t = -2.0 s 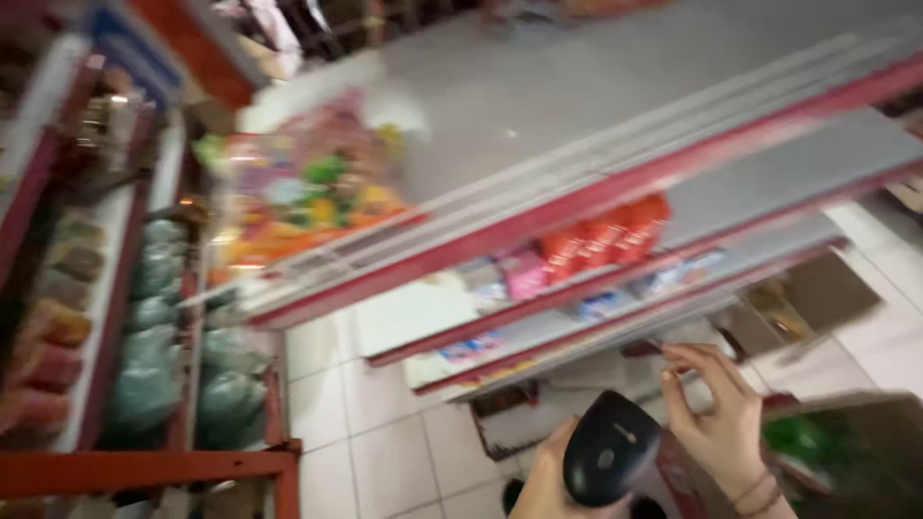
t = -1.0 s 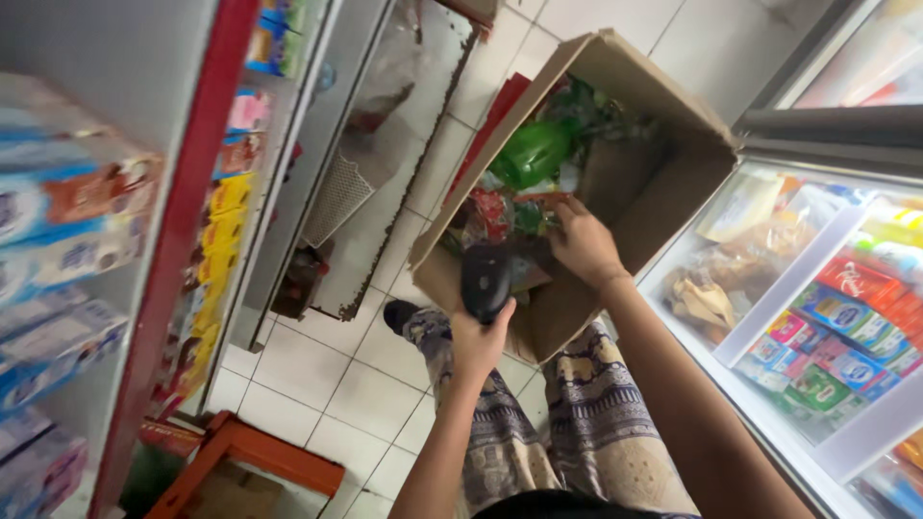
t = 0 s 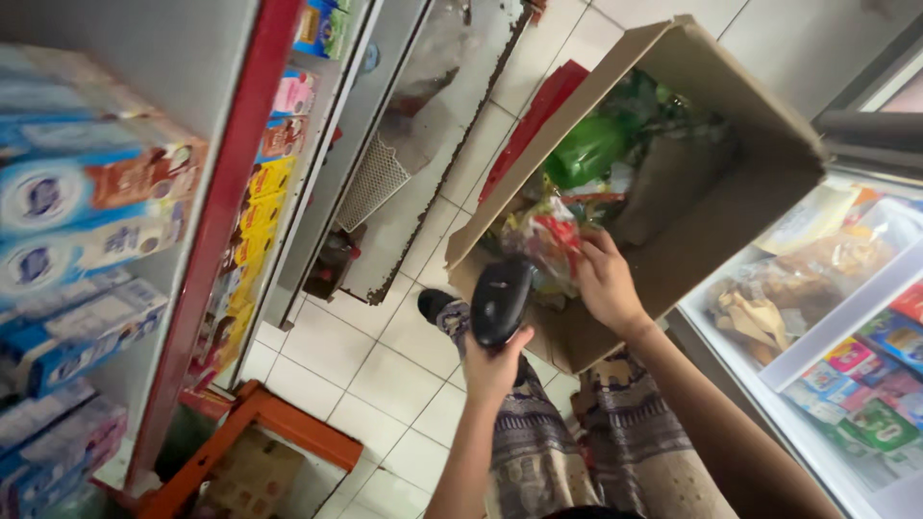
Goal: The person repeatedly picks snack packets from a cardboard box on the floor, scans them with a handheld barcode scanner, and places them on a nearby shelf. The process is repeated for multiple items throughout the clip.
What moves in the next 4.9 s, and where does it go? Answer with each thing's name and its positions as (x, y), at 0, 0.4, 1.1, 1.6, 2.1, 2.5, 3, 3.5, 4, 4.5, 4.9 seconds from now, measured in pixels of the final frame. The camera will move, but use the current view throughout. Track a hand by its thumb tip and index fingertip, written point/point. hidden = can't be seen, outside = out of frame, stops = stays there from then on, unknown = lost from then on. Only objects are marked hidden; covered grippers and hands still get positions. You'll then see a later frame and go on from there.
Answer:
black handheld barcode scanner: (499, 301) (438, 424) outside outside outside outside outside outside outside outside outside
large red-topped Inaco jelly bag: (545, 239) (542, 298) (493, 362) (402, 422) outside (202, 514) (203, 495) outside outside outside outside
left hand: (529, 328)/(515, 317) (462, 487)/(472, 375) outside outside outside outside outside outside outside outside outside
right hand: (584, 256)/(572, 248) (610, 366)/(577, 346) outside outside outside outside outside outside outside outside outside

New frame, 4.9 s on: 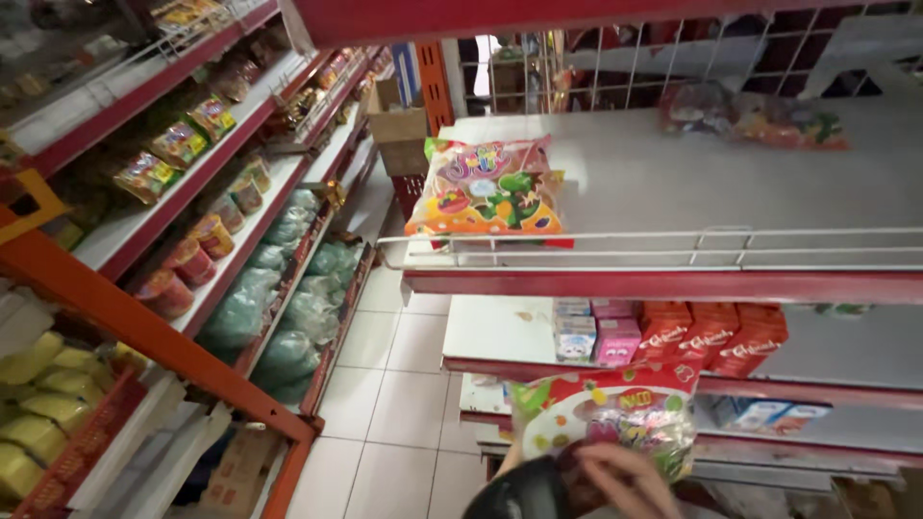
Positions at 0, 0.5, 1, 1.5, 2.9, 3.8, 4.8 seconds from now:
black handheld barcode scanner: (522, 495) (524, 442) (586, 356) (605, 259) (552, 354) outside outside
large red-topped Inaco jelly bag: (609, 421) (644, 386) (700, 240) (712, 168) (636, 212) stops
left hand: (585, 482)/(560, 399) (576, 411)/(548, 350) (607, 347)/(604, 312) (607, 319)/(612, 238) (575, 408)/(567, 364) outside outside
right hand: (593, 468)/(587, 446) (687, 411)/(697, 356) (744, 289)/(760, 238) (747, 209)/(779, 160) (727, 282)/(749, 230) outside outside

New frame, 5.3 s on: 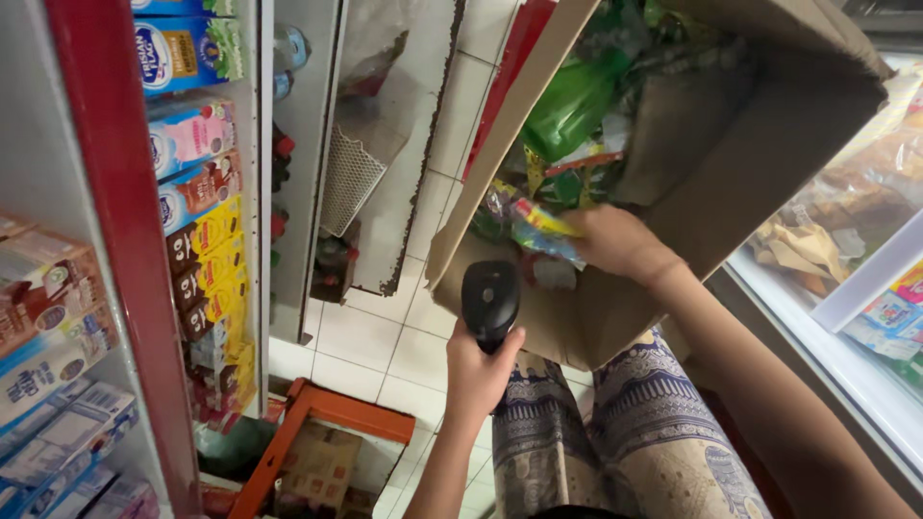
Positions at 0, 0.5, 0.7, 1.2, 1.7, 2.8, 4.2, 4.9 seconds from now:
black handheld barcode scanner: (490, 303) (537, 292) (571, 331) outside outside outside outside outside
blue pudding packet: (542, 231) (627, 263) (644, 274) (644, 460) (573, 470) outside outside hidden
left hand: (518, 332)/(502, 322) (551, 352)/(557, 284) (587, 391)/(581, 315) outside outside outside unknown
right hand: (571, 243)/(564, 226) (638, 297)/(648, 263) (632, 313)/(652, 260) (691, 446)/(666, 382) (688, 499)/(643, 426) outside outside unknown

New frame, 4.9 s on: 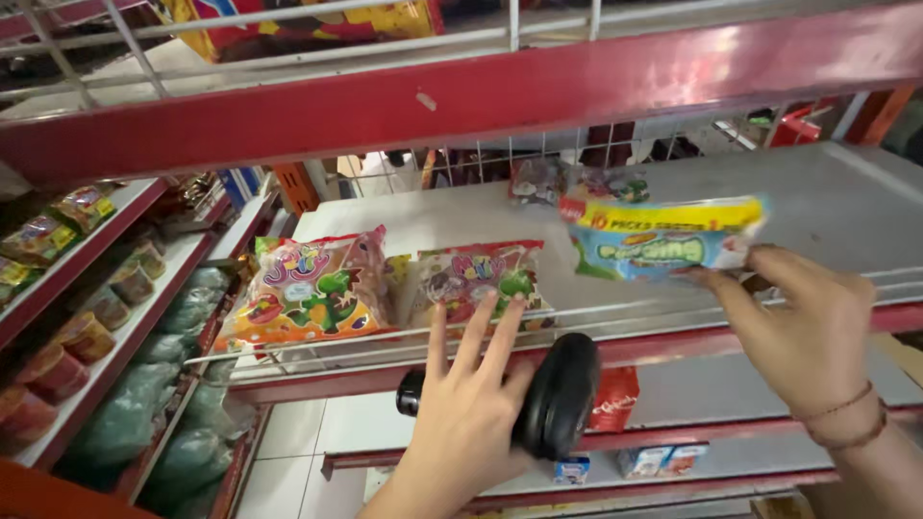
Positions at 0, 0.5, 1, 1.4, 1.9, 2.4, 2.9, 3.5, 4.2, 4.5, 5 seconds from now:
black handheld barcode scanner: (551, 396) (547, 382) (545, 382) (555, 447) outside outside outside outside outside outside outside
blue pudding packet: (660, 238) (611, 262) (614, 269) (632, 297) stops
left hand: (520, 445)/(517, 379) (520, 431)/(519, 362) (516, 432)/(519, 361) (508, 463)/(517, 414) outside outside outside outside outside outside outside
right hand: (709, 278)/(736, 262) (688, 266)/(672, 251) (681, 265)/(679, 235) (685, 300)/(696, 265) (710, 508)/(732, 491) outside outside outside outside outside outside

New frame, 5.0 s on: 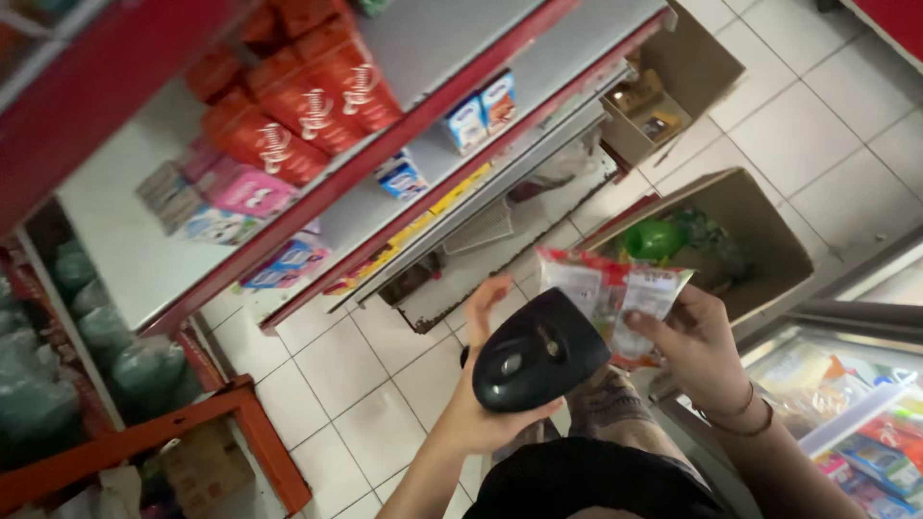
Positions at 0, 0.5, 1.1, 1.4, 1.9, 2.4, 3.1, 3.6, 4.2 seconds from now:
black handheld barcode scanner: (537, 353) (468, 408) (330, 436) (262, 478) (165, 432) (71, 166) (50, 136) (75, 245) (386, 345)
small red-topped Inaco jelly bag: (613, 303) (504, 262) (380, 294) (262, 332) (257, 301) outside outside outside outside
left hand: (557, 410)/(535, 342) (475, 439)/(467, 403) (341, 469)/(324, 413) (266, 420)/(234, 369) (177, 404)/(159, 379) (144, 232)/outside (113, 186)/outside (66, 266)/outside (360, 358)/(364, 334)
right hand: (634, 320)/(629, 295) (538, 283)/(538, 257) (412, 334)/(421, 304) (316, 401)/(306, 356) (325, 312)/(314, 277) outside outside outside (448, 272)/(445, 253)

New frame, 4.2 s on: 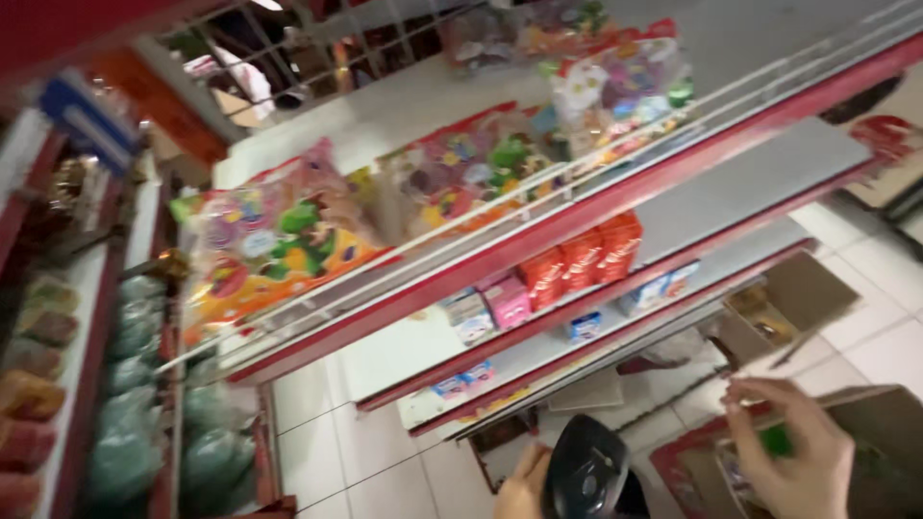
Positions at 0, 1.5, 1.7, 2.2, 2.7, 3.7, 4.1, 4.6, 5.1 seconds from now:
black handheld barcode scanner: (587, 470) (778, 503) (770, 513) (764, 515) (767, 517) outside outside outside outside
small yellow and green jelly packet: hidden (764, 456) (764, 456) (751, 458) (781, 444) outside (667, 514) (760, 433) (784, 368)
left hand: (555, 477)/(565, 452) outside/(770, 504) outside/(761, 518) outside/(755, 518) outside/(761, 518) outside outside outside/(829, 471) outside
right hand: (737, 404)/(743, 386) (819, 512)/(811, 494) (769, 497)/(764, 496) (716, 479)/(735, 479) (797, 469)/(798, 462) outside (740, 490)/(732, 486) (865, 471)/(793, 400) (847, 370)/(810, 350)

